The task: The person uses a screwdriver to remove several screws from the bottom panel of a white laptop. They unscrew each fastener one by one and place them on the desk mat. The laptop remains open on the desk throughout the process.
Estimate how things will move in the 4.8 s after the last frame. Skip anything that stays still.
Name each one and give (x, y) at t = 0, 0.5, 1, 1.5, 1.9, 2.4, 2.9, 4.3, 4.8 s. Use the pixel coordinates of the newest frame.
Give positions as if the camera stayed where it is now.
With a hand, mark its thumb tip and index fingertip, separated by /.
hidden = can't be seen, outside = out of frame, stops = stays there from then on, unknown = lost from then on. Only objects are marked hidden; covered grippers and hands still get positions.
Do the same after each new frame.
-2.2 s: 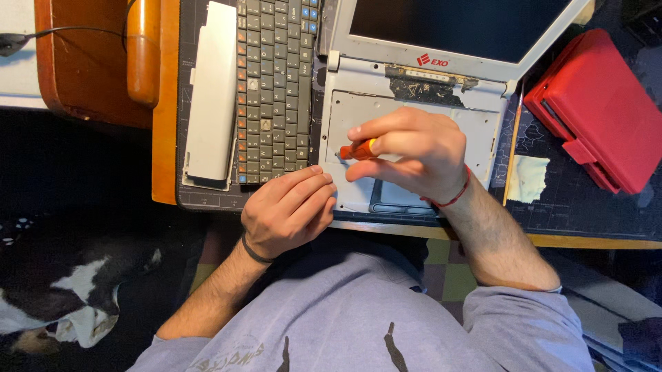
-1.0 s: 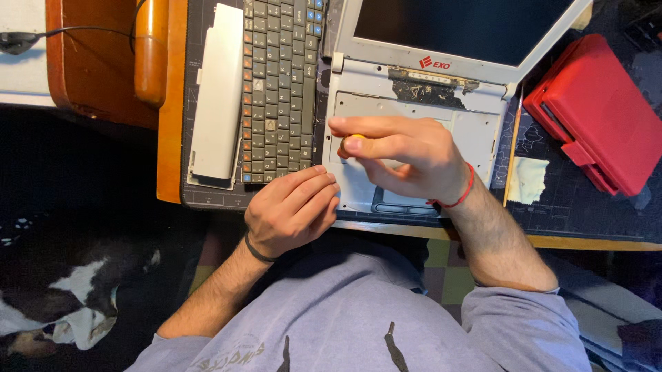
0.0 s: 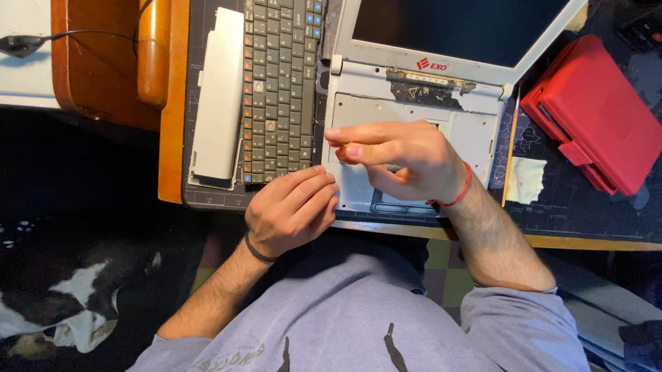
red and yellow screwdriver: (346, 154) (347, 154) (354, 150) (360, 143) (425, 107) (590, 175) (587, 187) (549, 149) (507, 119)
tiny metal screw: hidden hidden hidden hidden hidden hidden hidden (487, 171) (443, 150)
left hand: (337, 195)/(335, 189) (337, 194)/(336, 188) (338, 195)/(336, 189) (339, 195)/(336, 188) (336, 195)/(338, 188) (348, 182)/(346, 184) (338, 167)/(331, 163) (416, 188)/(425, 170) (432, 153)/(445, 142)
right hand: (358, 158)/(345, 155) (347, 164)/(343, 157) (353, 160)/(362, 147) (350, 159)/(369, 132) (441, 126)/(452, 79) (643, 185)/(614, 162) (616, 185)/(592, 177) (589, 134)/(562, 128) (541, 99)/(518, 95)

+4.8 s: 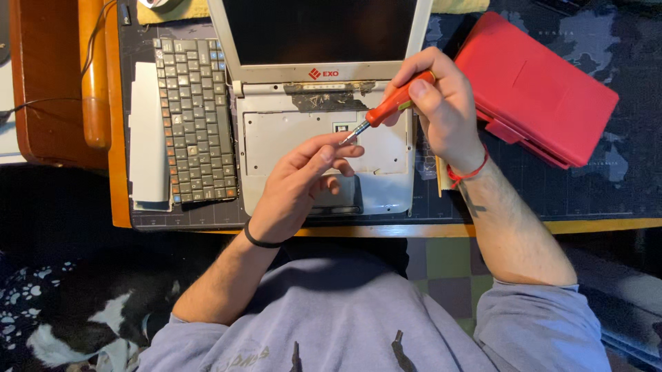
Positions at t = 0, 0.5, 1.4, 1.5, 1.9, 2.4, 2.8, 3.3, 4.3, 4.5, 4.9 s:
red and yellow screwdriver: (391, 105) (394, 111) (392, 137) (391, 139) (399, 138) (404, 126) (402, 132) (400, 137) (400, 135) (405, 129) (442, 119)
tiny metal screw: (340, 145) (342, 148) (332, 141) (330, 141) (335, 140) (340, 136) (337, 140) (337, 139) (338, 135) (344, 136) (397, 148)
left hand: (330, 149)/(352, 138) (336, 151)/(341, 155) (326, 144)/(329, 140) (323, 145)/(327, 139) (330, 144)/(330, 137) (334, 141)/(336, 132) (336, 146)/(324, 127) (334, 140)/(324, 123) (343, 140)/(327, 119) (339, 139)/(319, 113) (277, 168)/(275, 157)
right hand: (410, 80)/(398, 81) (414, 90)/(404, 85) (403, 156)/(417, 124) (397, 163)/(421, 129) (386, 161)/(412, 127) (393, 147)/(421, 110) (392, 154)/(419, 117) (382, 146)/(407, 128) (385, 147)/(408, 127) (394, 138)/(414, 109) (422, 135)/(431, 83)

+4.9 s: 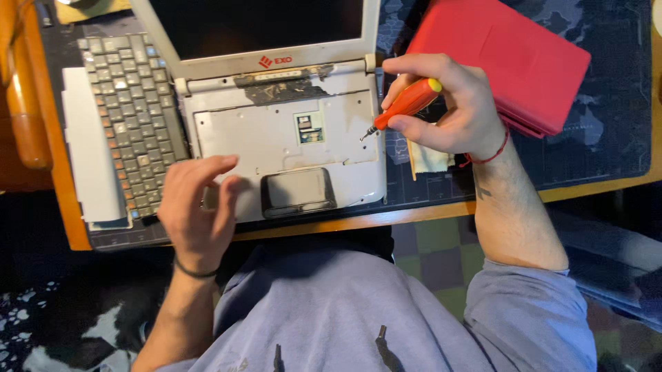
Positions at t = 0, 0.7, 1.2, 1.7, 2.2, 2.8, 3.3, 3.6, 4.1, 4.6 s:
red and yellow screwdriver: (405, 104) (400, 121) (399, 123) (396, 133) (380, 134) (374, 140) (375, 132) (376, 128) (374, 142) (372, 139)
left hand: (234, 175)/(232, 163) (221, 185)/(227, 174) stops
right hand: (387, 123)/(390, 66) (385, 135)/(379, 103) (382, 138)/(378, 107) (379, 143)/(371, 117) (376, 145)/(364, 118) (380, 142)/(362, 132) (369, 144)/(360, 140) (390, 137)/(371, 136) (382, 160)/(362, 133) (376, 131)/(350, 140)

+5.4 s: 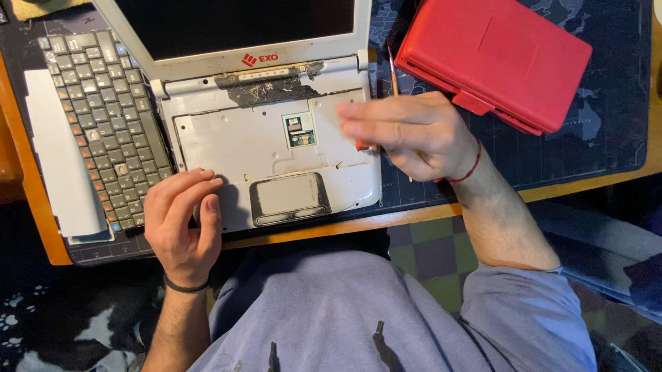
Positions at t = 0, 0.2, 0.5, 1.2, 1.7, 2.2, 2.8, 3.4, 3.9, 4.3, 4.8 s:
right hand: (385, 135)/(348, 129) (362, 163)/(362, 141) (368, 140)/(353, 139) (375, 182)/(364, 146) (370, 165)/(372, 154) (371, 149)/(366, 149) (368, 159)/(373, 148) (373, 159)/(363, 157) (364, 156)/(362, 159) (366, 161)/(367, 156) (369, 154)/(367, 148)

